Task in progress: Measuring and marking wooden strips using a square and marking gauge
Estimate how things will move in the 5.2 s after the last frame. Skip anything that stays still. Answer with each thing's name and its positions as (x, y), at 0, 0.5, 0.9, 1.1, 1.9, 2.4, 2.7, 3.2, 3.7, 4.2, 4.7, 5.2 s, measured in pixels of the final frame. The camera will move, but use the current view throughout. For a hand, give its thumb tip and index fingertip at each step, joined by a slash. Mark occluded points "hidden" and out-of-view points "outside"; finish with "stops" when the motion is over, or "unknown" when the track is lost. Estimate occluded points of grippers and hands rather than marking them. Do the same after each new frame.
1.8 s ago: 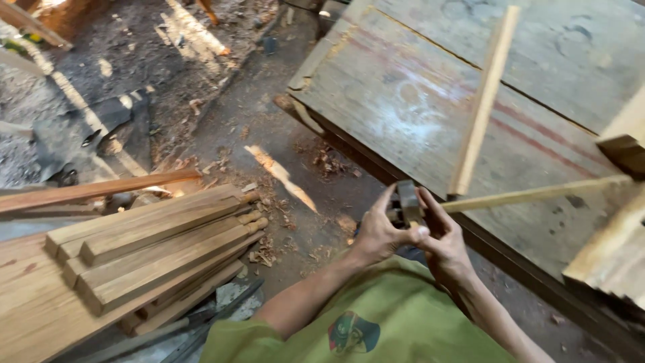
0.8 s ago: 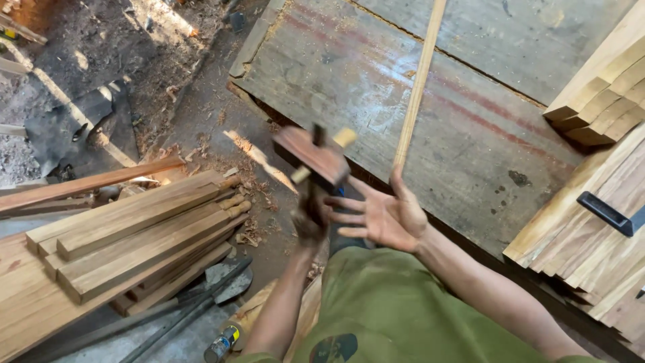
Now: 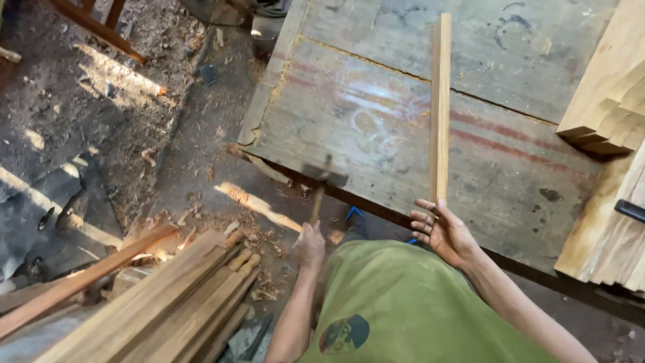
wooden marking gauge: (324, 176) (323, 159) (374, 198) (385, 201) (385, 208) (387, 199) (393, 193) (456, 215) outside outside (467, 207) (419, 197)
long pale wooden strip: (441, 113) (445, 114) (445, 114) (445, 114) (445, 114) (445, 114) (445, 114) (445, 114) (449, 116) (456, 142) (420, 133) (403, 148)
left hand: (316, 218)/(308, 224) (301, 199)/(295, 205) (353, 209)/(344, 200) (364, 215)/(348, 212) (370, 211)/(366, 216) (365, 211)/(372, 199) (377, 208)/(378, 208) (437, 222)/(433, 224) (460, 202)/(420, 185) (439, 240)/(423, 211) (406, 209)/(384, 194) (377, 181)/(383, 186)
right hand: (441, 200)/(418, 201) (387, 176)/(374, 178) (383, 157)/(381, 174) (394, 159)/(385, 173) (394, 170)/(389, 190) (405, 170)/(394, 192) (428, 178)/(407, 190) (481, 191)/(462, 208) outside outside (485, 215)/(487, 180) (411, 190)/(426, 162)

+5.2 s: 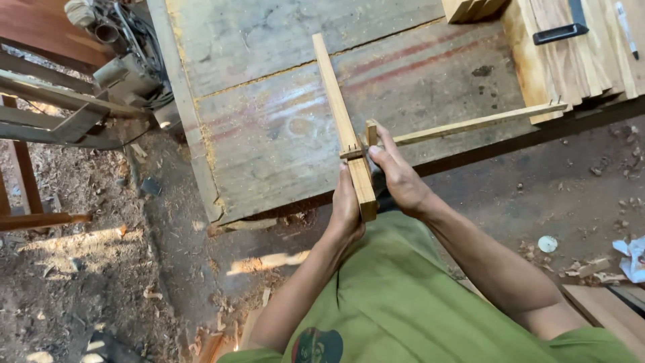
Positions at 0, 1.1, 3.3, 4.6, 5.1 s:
wooden marking gauge: (381, 147) (501, 141) (514, 121) (371, 141) (371, 141)
right hand: (370, 147)/(365, 116) (530, 168)/(498, 102) (538, 141)/(505, 112) (371, 137)/(361, 119) (374, 138)/(359, 121)

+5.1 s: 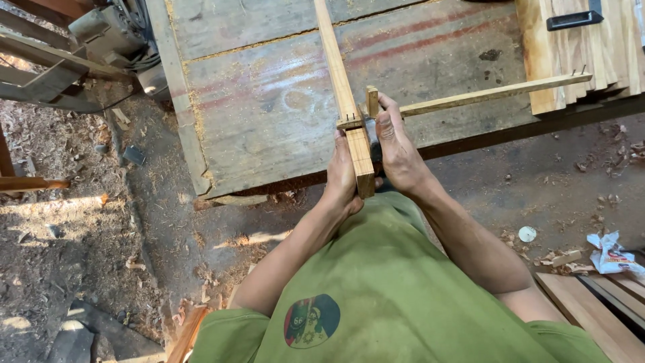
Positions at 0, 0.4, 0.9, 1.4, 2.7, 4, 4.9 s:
wooden marking gauge: (379, 117) (381, 121) (385, 137) (377, 115) (413, 121) (461, 104) (407, 124)
long pale wooden strip: (342, 89) (344, 93) (347, 98) (350, 100) (359, 123) (355, 116) (353, 105)
left hand: (337, 131)/(345, 139) (339, 136)/(353, 145) (351, 146)/(368, 152) (351, 140)/(363, 142) (357, 159)/(375, 167) (354, 164)/(381, 173) (354, 152)/(371, 163)
right hand: (384, 113)/(367, 94) (369, 127)/(367, 101) (374, 144)/(378, 121) (373, 123)/(375, 103) (420, 113)/(419, 110) (484, 109)/(460, 82) (420, 126)/(413, 97)

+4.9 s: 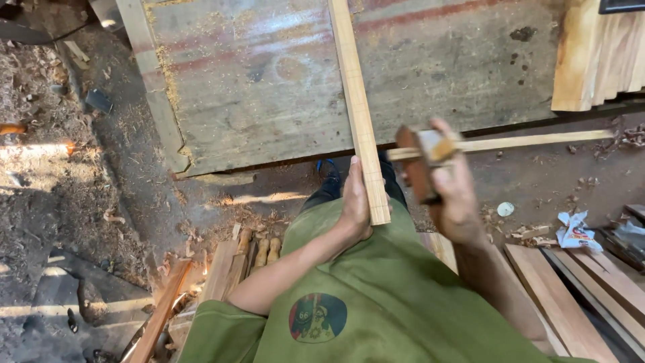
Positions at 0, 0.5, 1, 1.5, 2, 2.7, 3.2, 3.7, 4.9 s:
wooden marking gauge: (423, 159) (399, 140) (393, 142) (389, 141) (394, 141) (393, 140) (421, 149) (485, 142) (390, 158)
long pale wooden strip: (358, 101) (356, 92) (353, 91) (351, 94) (351, 91) (352, 96) (348, 101) (347, 96) (347, 92)
left hand: (353, 159)/(370, 168) (350, 146)/(366, 149) (348, 132)/(373, 139) (338, 126)/(378, 143) (338, 123)/(375, 141) (333, 120)/(372, 146) (327, 126)/(362, 158) (333, 138)/(363, 160) (343, 142)/(372, 157)
right hand: (441, 172)/(434, 120) (401, 140)/(387, 100) (400, 142)/(383, 98) (403, 145)/(386, 92) (401, 148)/(380, 97) (400, 142)/(379, 99) (397, 195)/(413, 105) (513, 174)/(503, 126) (380, 167)/(383, 129)

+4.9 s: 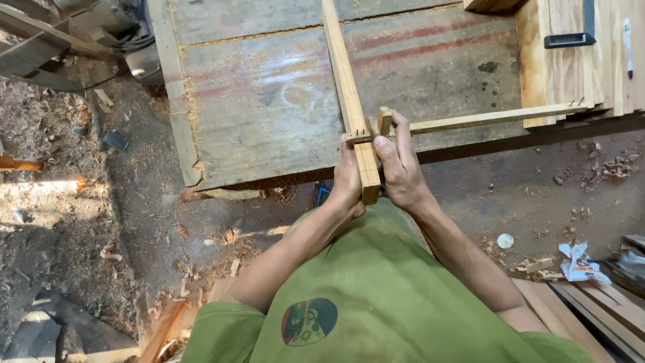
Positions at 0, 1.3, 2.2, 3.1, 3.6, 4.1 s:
wooden marking gauge: (386, 131) (389, 134) (388, 133) (387, 133) (386, 133) (381, 112)
left hand: (346, 132)/(371, 152) (354, 136)/(376, 150) (352, 137)/(375, 147) (354, 133)/(376, 148) (357, 138)/(374, 145) (351, 137)/(376, 147)
right hand: (379, 136)/(379, 109) (384, 137)/(385, 110) (381, 141)/(385, 112) (380, 145)/(386, 113) (380, 138)/(385, 108) (375, 122)/(379, 95)

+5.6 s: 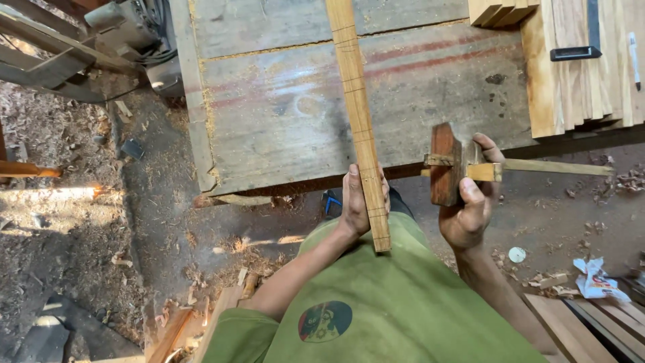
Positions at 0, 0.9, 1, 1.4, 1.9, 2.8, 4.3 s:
wooden marking gauge: (451, 165) (413, 154) (416, 143) (436, 105) (426, 128) (385, 103) (381, 101)
long pale wooden strip: (358, 109) (308, 61) (309, 52) (360, 78) (362, 111) (362, 110) (361, 106)
left hand: (352, 162)/(383, 179) (318, 134)/(347, 146) (322, 131)/(353, 144) (368, 148)/(390, 160) (366, 173)/(387, 191) (362, 165)/(384, 183) (365, 150)/(394, 166)
right hand: (465, 180)/(480, 141) (425, 151)/(432, 124) (424, 143)/(429, 115) (453, 96)/(446, 80) (444, 123)/(436, 113) (381, 103)/(378, 88) (376, 97)/(377, 84)

